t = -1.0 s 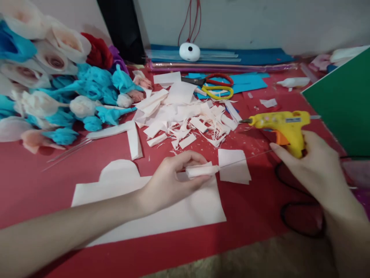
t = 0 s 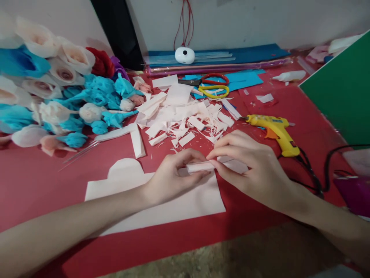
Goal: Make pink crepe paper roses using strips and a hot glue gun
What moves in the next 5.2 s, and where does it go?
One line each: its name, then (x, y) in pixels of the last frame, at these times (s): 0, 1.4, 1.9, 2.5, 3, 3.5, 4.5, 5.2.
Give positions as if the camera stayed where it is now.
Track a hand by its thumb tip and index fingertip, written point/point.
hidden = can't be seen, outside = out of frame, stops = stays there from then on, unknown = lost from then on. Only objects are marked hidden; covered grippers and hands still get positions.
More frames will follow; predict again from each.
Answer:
pink paper rose on a wire stem: (199, 167) (198, 164) (202, 166) (202, 164) (202, 164) (211, 144) (201, 156) (209, 137)
left hand: (208, 172)/(207, 165) (204, 169)/(206, 161) (207, 175)/(209, 161) (201, 165)/(206, 161) (200, 163)/(205, 161) (196, 157)/(199, 163) (202, 164)/(203, 167) (199, 158)/(201, 164)
right hand: (215, 160)/(213, 163) (227, 161)/(214, 160) (213, 169)/(216, 171) (214, 167)/(216, 170) (214, 167)/(216, 170) (226, 151)/(225, 149) (210, 167)/(217, 166) (213, 149)/(214, 148)

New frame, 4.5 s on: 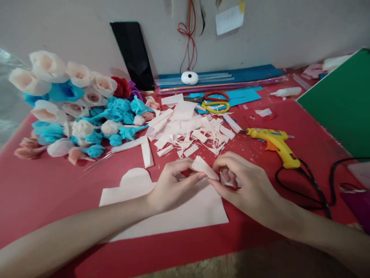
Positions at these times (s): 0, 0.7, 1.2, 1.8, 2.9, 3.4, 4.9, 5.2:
pink paper rose on a wire stem: (204, 168) (211, 150) (216, 146) (214, 149) (201, 157) (220, 144) (219, 145) (202, 163)
left hand: (205, 174)/(206, 177) (202, 169)/(204, 175) (209, 182)/(206, 183) (206, 173)/(203, 173) (210, 174)/(213, 183) (195, 154)/(199, 157) (209, 178)/(221, 159) (212, 183)/(216, 181)
right hand: (212, 177)/(218, 177) (214, 161)/(216, 160) (221, 156)/(223, 159) (220, 158)/(227, 168) (212, 164)/(201, 157) (215, 169)/(215, 171) (219, 174)/(215, 186) (211, 181)/(203, 184)

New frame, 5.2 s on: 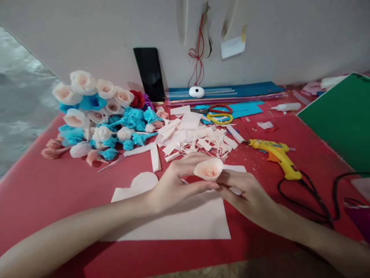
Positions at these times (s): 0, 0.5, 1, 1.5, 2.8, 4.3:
pink paper rose on a wire stem: (209, 169) (205, 180) (201, 166) (200, 166) (200, 153) (242, 122)
left hand: (218, 187)/(221, 185) (220, 198)/(222, 184) (215, 188)/(223, 183) (214, 184)/(221, 184) (185, 178)/(174, 178) (179, 149)/(177, 153)
right hand: (215, 186)/(209, 189) (219, 190)/(215, 199) (220, 193)/(214, 204) (218, 191)/(217, 204) (214, 172)/(212, 178) (241, 150)/(236, 156)

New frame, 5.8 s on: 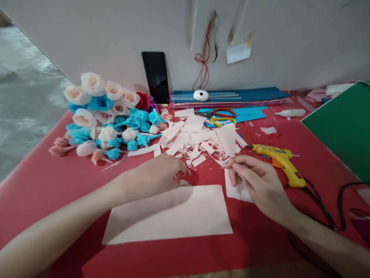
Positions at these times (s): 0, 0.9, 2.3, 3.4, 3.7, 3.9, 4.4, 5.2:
pink paper rose on a wire stem: (227, 139) (217, 149) (216, 186) (245, 196) (240, 198) (238, 198) (224, 188) (218, 180)
pink crepe paper petal: (184, 183) (189, 181) (217, 159) (218, 172) (221, 175) (221, 175) (211, 177) (215, 168)
left hand: (179, 178)/(178, 184) (178, 174)/(179, 181) (218, 194)/(214, 181) (211, 174)/(223, 188) (211, 175)/(221, 182) (212, 177)/(215, 190) (211, 176)/(222, 183) (205, 178)/(229, 177)
right hand: (233, 164)/(228, 169) (227, 170)/(223, 176) (219, 194)/(217, 170) (231, 198)/(217, 191) (227, 204)/(212, 195) (228, 204)/(213, 199) (225, 195)/(214, 185) (228, 188)/(227, 187)

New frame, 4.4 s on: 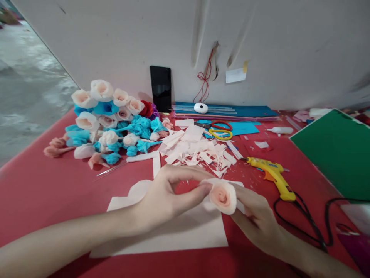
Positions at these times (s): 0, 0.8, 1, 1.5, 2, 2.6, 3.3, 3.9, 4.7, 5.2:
pink paper rose on a wire stem: (223, 198) (218, 189) (216, 189) (214, 190) (218, 181) (238, 163) (231, 161) (225, 163) (207, 187) (205, 189)
pink crepe paper petal: (213, 186) (216, 178) (220, 178) (221, 179) (223, 172) (227, 158) (220, 159) (214, 163) (211, 181) (209, 184)
left hand: (213, 185)/(223, 192) (206, 187)/(229, 187) (206, 192)/(235, 183) (206, 193)/(234, 189) (208, 185)/(225, 180) (199, 169)/(209, 180) (201, 161)/(197, 166) (196, 162)/(191, 171) (205, 198)/(218, 174) (209, 200)/(217, 175)
right hand: (224, 205)/(214, 195) (226, 198)/(226, 197) (225, 198)/(223, 193) (227, 200)/(226, 195) (227, 195)/(229, 189) (242, 180)/(244, 175) (237, 176)/(238, 175) (233, 177)/(232, 175) (219, 199)/(220, 195) (218, 201)/(214, 192)

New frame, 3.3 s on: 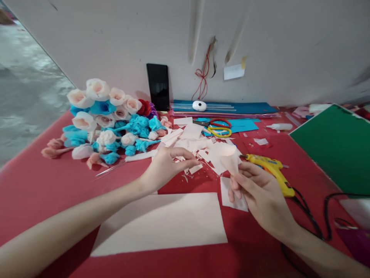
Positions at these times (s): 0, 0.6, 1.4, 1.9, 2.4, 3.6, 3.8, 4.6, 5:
pink paper rose on a wire stem: (229, 158) (223, 160) (205, 185) (204, 187) (205, 192) (207, 195) stops
pink crepe paper petal: (218, 157) (212, 160) (209, 179) (208, 181) (207, 188) (208, 200) stops
left hand: (199, 159)/(195, 164) (195, 160)/(190, 169) (203, 195)/(216, 172) (207, 198)/(215, 172) (210, 202)/(219, 182) (211, 204)/(217, 196) (210, 202)/(214, 197) (204, 197)/(211, 195) (205, 199)/(212, 196)
right hand: (235, 173)/(236, 172) (231, 175)/(231, 172) (218, 197)/(218, 192) (216, 199)/(213, 190) (219, 201)/(218, 197) (222, 203)/(217, 199) (222, 203)/(218, 200) (227, 188)/(227, 193) (245, 168)/(240, 174)

